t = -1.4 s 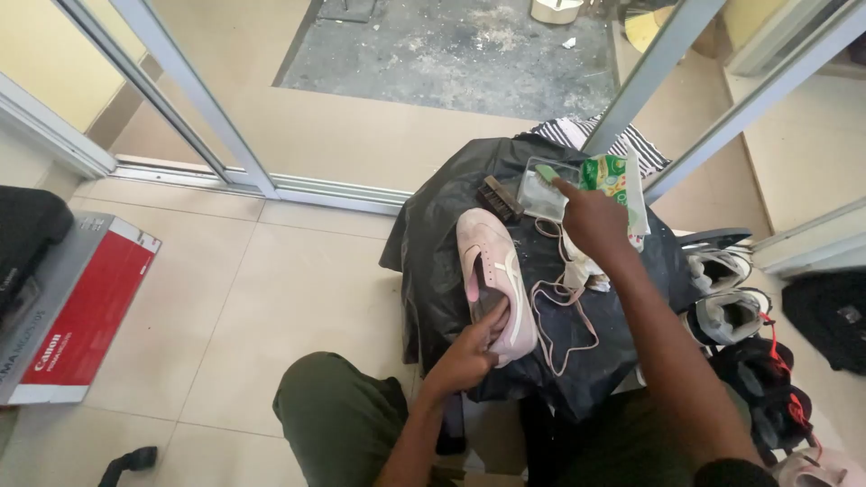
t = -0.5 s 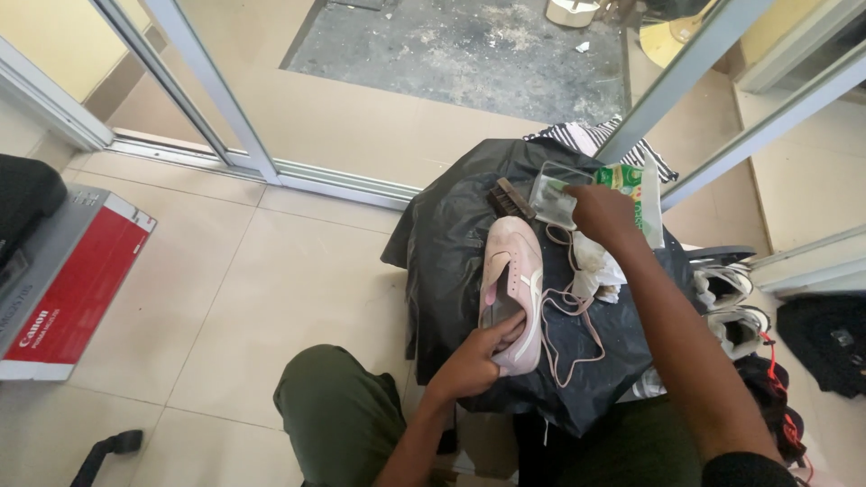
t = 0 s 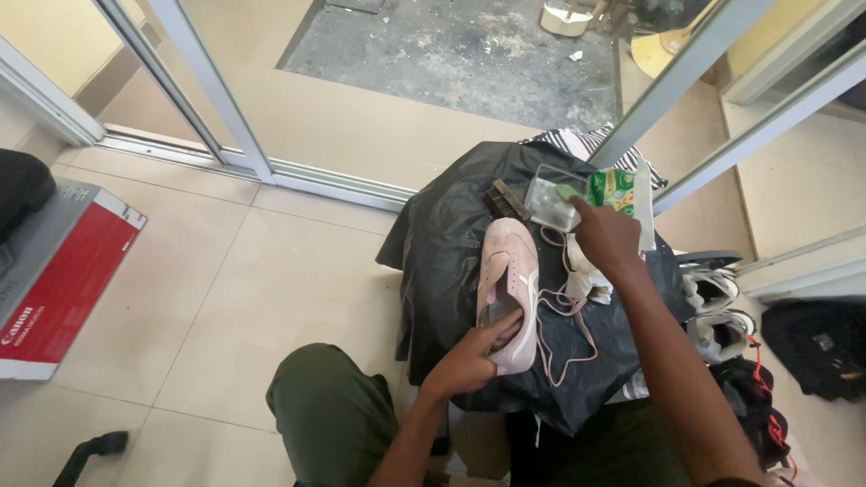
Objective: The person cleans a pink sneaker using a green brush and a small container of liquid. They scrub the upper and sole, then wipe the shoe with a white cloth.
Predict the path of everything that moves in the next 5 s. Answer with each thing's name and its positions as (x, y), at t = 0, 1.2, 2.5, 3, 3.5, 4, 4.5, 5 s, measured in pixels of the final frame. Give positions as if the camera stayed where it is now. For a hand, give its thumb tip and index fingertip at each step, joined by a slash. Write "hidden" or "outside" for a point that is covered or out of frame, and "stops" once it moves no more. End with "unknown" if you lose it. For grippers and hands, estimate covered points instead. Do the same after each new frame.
pink sneaker without laces: (510, 291) (512, 292) (556, 275) (568, 288) (541, 271) (525, 258) (528, 264) (516, 257)
green scrub brush: (570, 196) (580, 202) (624, 256) (613, 276) (588, 264) (570, 241) (565, 226) (563, 262)
left hand: (500, 370)/(523, 307) (489, 377)/(530, 334) (544, 258)/(547, 254) (565, 271)/(553, 295) (528, 250)/(527, 276) (515, 239)/(523, 231) (517, 240)/(527, 236) (500, 232)/(514, 231)
right hand: (597, 224)/(572, 198) (595, 232)/(595, 185) (642, 312)/(636, 277) (617, 332)/(618, 298) (588, 317)/(591, 289) (578, 301)/(571, 260) (582, 285)/(571, 240) (563, 317)/(569, 288)

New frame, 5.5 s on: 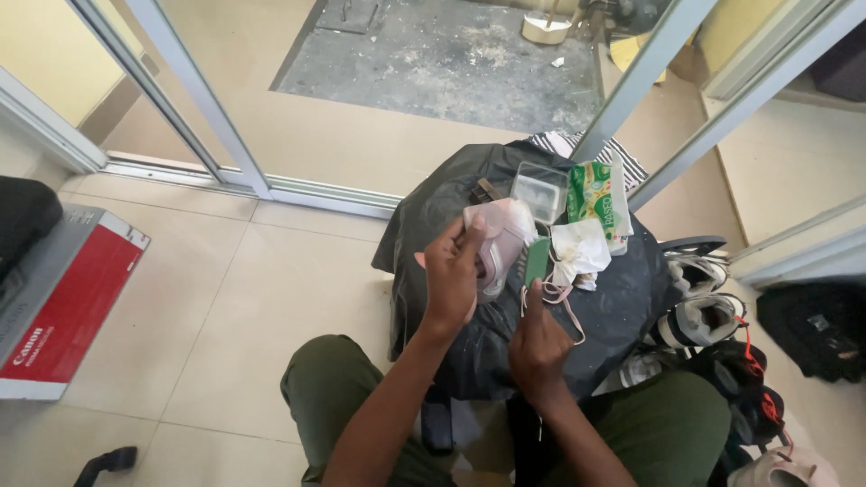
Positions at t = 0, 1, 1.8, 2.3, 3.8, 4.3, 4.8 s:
pink sneaker without laces: (498, 242) (500, 245) (505, 252) (531, 267) (535, 291) stops
green scrub brush: (536, 268) (539, 267) (539, 209) (557, 227) (561, 262) (567, 267) (573, 270)
left hand: (484, 218)/(486, 209) (483, 224)/(484, 215) (494, 230)/(501, 225) (521, 256)/(527, 240) (524, 277)/(531, 288) (528, 289)/(533, 291) (531, 283)/(536, 288)
right hand: (536, 313)/(531, 280) (538, 308)/(535, 278) (560, 267)/(543, 223) (596, 281)/(573, 235) (573, 281)/(586, 294) (564, 280)/(606, 314) (576, 283)/(620, 306)

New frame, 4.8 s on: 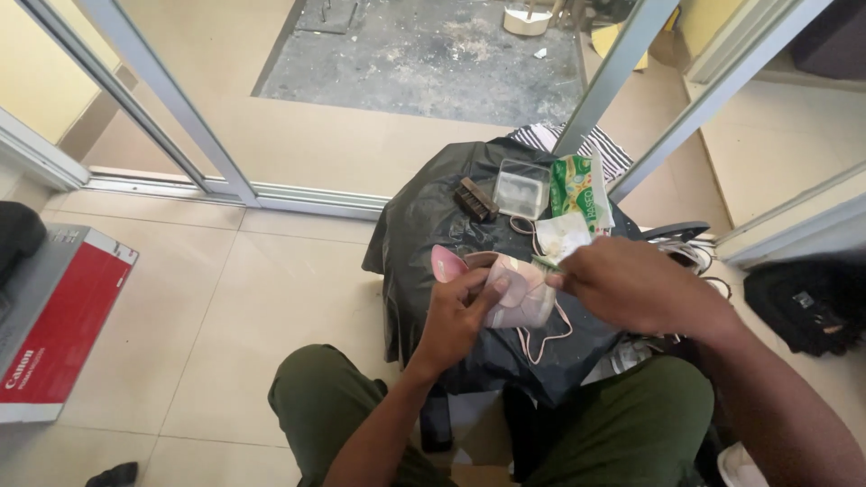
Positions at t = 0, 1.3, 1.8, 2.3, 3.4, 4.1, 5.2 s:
pink sneaker without laces: (514, 292) (517, 290) (521, 294) (522, 295) (516, 290) (528, 290) (499, 244)
green scrub brush: (547, 266) (553, 269) (555, 270) (567, 283) (555, 266) (559, 261) (549, 203)
left hand: (505, 282)/(511, 287) (504, 284)/(511, 290) (515, 287)/(512, 303) (512, 291)/(518, 293) (511, 283)/(517, 291) (521, 291)/(527, 284) (489, 208)/(494, 205)
right hand: (549, 280)/(592, 300) (572, 271)/(577, 301) (560, 293)/(601, 312) (585, 330)/(576, 293) (547, 321)/(564, 279) (562, 284)/(566, 272) (547, 254)/(548, 220)

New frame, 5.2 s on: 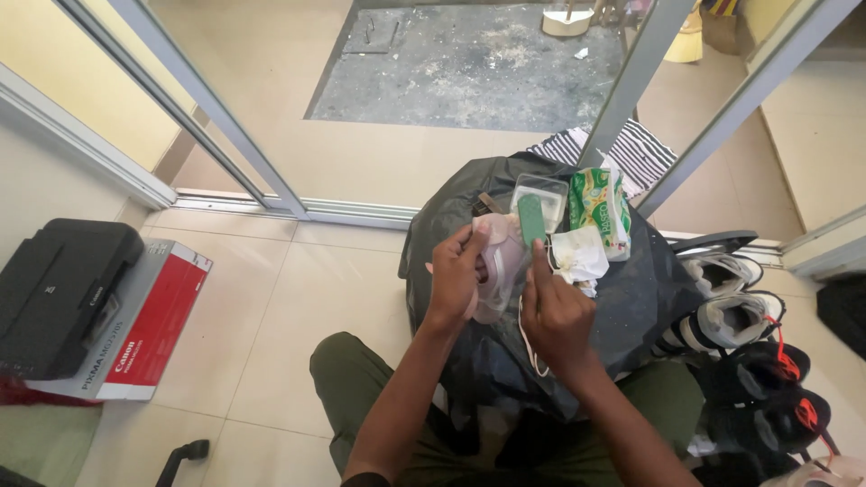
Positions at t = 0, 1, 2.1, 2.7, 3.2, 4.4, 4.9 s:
pink sneaker without laces: (497, 262) (502, 281) (509, 291) (506, 296) (494, 304) (489, 347) (493, 358)
green scrub brush: (533, 227) (531, 285) (539, 307) (529, 264) (543, 198) (552, 205) (553, 205)
left hand: (485, 230)/(493, 226) (494, 252)/(508, 267) (498, 262)/(512, 267) (501, 269)/(508, 272) (482, 285)/(493, 285) (488, 322)/(501, 329) (495, 331)/(506, 341)
right hand: (533, 273)/(530, 243) (532, 331)/(539, 307) (543, 354)/(537, 325) (538, 310)/(532, 282) (548, 203)/(553, 211) (556, 214)/(551, 212) (560, 213)/(555, 207)

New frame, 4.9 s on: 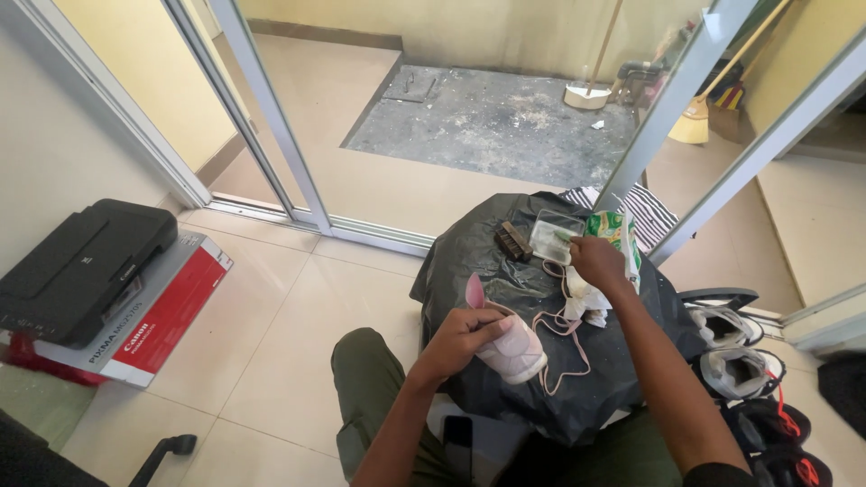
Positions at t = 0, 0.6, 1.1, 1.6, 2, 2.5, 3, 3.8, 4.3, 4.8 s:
pink sneaker without laces: (509, 342) (509, 326) (517, 325) (524, 325) (526, 319) (526, 315) (527, 297) (529, 283) stops
green scrub brush: (566, 238) (570, 259) (557, 337) (560, 311) (560, 314) (565, 310) (569, 287) (560, 268) (555, 259) (549, 253)
left hand: (514, 317)/(522, 329) (511, 296)/(519, 302) (520, 300)/(498, 322) (535, 319)/(538, 326) (530, 317)/(535, 320) (524, 305)/(526, 323) (515, 278)/(523, 280) (521, 261)/(532, 258) (527, 267)/(543, 277) (529, 273)/(536, 293)
right hand: (571, 245)/(567, 241) (591, 278)/(582, 263) (571, 371)/(572, 352) (575, 340)/(573, 322) (571, 344)/(571, 325) (572, 341)/(574, 320) (572, 319)/(578, 294) (558, 310)/(558, 283) (551, 298)/(552, 272) (548, 295)/(554, 265)

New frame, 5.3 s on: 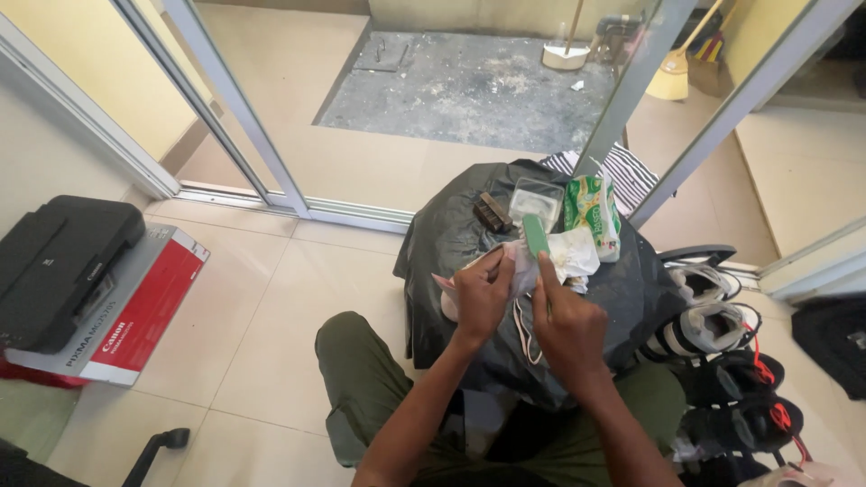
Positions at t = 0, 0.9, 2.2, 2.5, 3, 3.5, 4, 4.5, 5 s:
pink sneaker without laces: (509, 271) (511, 283) (492, 250) (495, 268) (496, 278) (494, 299) (491, 308) (480, 314) (472, 315)
green scrub brush: (537, 242) (553, 277) (525, 275) (525, 254) (519, 263) (516, 246) (512, 261) (500, 286) (483, 271)
left hand: (510, 253)/(518, 262) (520, 261)/(528, 273) (477, 219)/(486, 216) (474, 213)/(479, 217) (478, 212)/(478, 217) (480, 234)/(476, 237) (488, 239)/(480, 243) (484, 271)/(467, 250) (465, 264)/(468, 273)
right hand: (540, 285)/(544, 254) (549, 322)/(558, 296) (524, 318)/(523, 293) (525, 299)/(523, 273) (519, 304)/(517, 280) (523, 288)/(519, 263) (515, 296)/(514, 271) (508, 316)/(505, 295) (496, 303)/(489, 285)

